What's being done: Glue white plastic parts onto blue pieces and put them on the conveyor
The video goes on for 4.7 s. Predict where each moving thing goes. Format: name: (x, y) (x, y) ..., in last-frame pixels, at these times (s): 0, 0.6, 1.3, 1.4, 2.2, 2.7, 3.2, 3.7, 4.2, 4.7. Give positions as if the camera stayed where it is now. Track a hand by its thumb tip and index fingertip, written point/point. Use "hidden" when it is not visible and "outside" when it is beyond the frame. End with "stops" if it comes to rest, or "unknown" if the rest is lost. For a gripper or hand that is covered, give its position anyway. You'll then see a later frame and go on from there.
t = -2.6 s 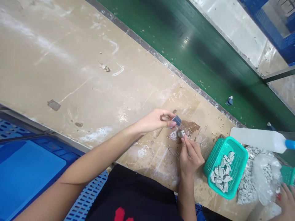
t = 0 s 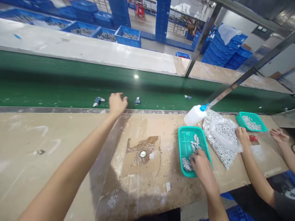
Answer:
blue plastic piece: (137, 101) (124, 101) (101, 150) (89, 152) (96, 157) (129, 168) (132, 166) (136, 155) (131, 145) (110, 99)
small white plastic part: hidden (180, 165) (151, 149) (150, 148) (153, 149) (158, 155) (153, 154) (147, 144) (139, 141) (115, 100)
left hand: (125, 98)/(122, 94) (124, 103)/(131, 101) (125, 145)/(128, 142) (119, 144)/(123, 142) (122, 152)/(124, 148) (145, 167)/(147, 161) (143, 165)/(145, 164) (138, 157)/(140, 149) (136, 147)/(137, 139) (112, 100)/(109, 98)
right hand: (193, 158)/(190, 162) (179, 170)/(178, 162) (148, 156)/(143, 151) (147, 156)/(143, 151) (144, 159)/(144, 153) (150, 165)/(145, 162) (151, 168)/(136, 164) (154, 158)/(159, 143) (197, 154)/(197, 148) (188, 166)/(184, 163)

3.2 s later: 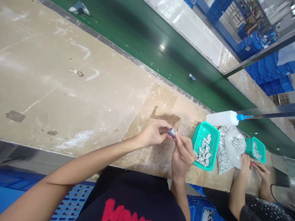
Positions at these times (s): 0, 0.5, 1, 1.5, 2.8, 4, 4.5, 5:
blue plastic piece: (171, 133) (177, 127) (175, 116) (157, 61) outside stops
small white plastic part: (174, 132) (180, 124) (177, 116) (159, 64) (97, 1) stops
blue plastic piece: (192, 78) (192, 78) (192, 78) (192, 78) (182, 95) (160, 105) (165, 117) (171, 130)
small white plastic part: hidden hidden hidden hidden (199, 147) (165, 125) (175, 128) (173, 131)
left hand: (172, 137)/(174, 136) (171, 127)/(172, 122) (172, 118)/(171, 111) (158, 62)/(155, 58) (180, 97)/(180, 92) (161, 109)/(163, 103) (165, 124)/(165, 118) (169, 136)/(171, 131)
right hand: (180, 143)/(175, 133) (185, 136)/(192, 126) (211, 152)/(209, 147) (193, 156)/(191, 152) (197, 149)/(193, 141) (166, 131)/(165, 127) (178, 133)/(176, 129) (176, 137)/(175, 132)

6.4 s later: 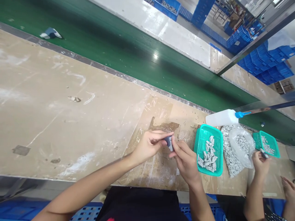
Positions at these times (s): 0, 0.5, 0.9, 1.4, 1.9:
blue plastic piece: (168, 141) (166, 141) (163, 135) (164, 141) (163, 139)
small white plastic part: (171, 139) (168, 139) (165, 129) (165, 136) (165, 134)
left hand: (171, 142)/(175, 136) (166, 141)/(173, 136) (163, 136)/(167, 129) (165, 141)/(167, 136) (163, 141)/(164, 134)
right hand: (173, 150)/(171, 137) (172, 148)/(168, 137) (190, 143)/(188, 134) (191, 147)/(188, 137) (224, 158)/(222, 150)

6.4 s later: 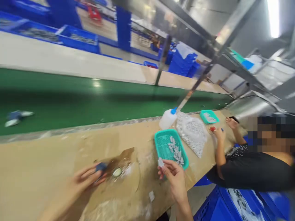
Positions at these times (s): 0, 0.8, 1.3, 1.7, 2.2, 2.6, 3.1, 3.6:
blue plastic piece: (100, 168) (84, 173) (82, 172) (85, 173) (114, 183) (114, 186) (108, 184) (103, 186)
small white plastic part: (161, 162) (115, 174) (113, 175) (113, 176) (126, 175) (112, 184) (109, 180) (109, 181)
left hand: (107, 169)/(106, 166) (81, 181)/(90, 166) (81, 174)/(85, 169) (85, 174)/(88, 169) (112, 190)/(114, 180) (113, 191)/(113, 183) (113, 184)/(112, 177) (107, 185)/(109, 177)
right hand: (161, 168)/(159, 162) (120, 178)/(116, 174) (118, 180)/(115, 177) (118, 181)/(115, 176) (130, 180)/(127, 177) (122, 186)/(111, 187) (119, 187)/(104, 182) (118, 181)/(106, 178)

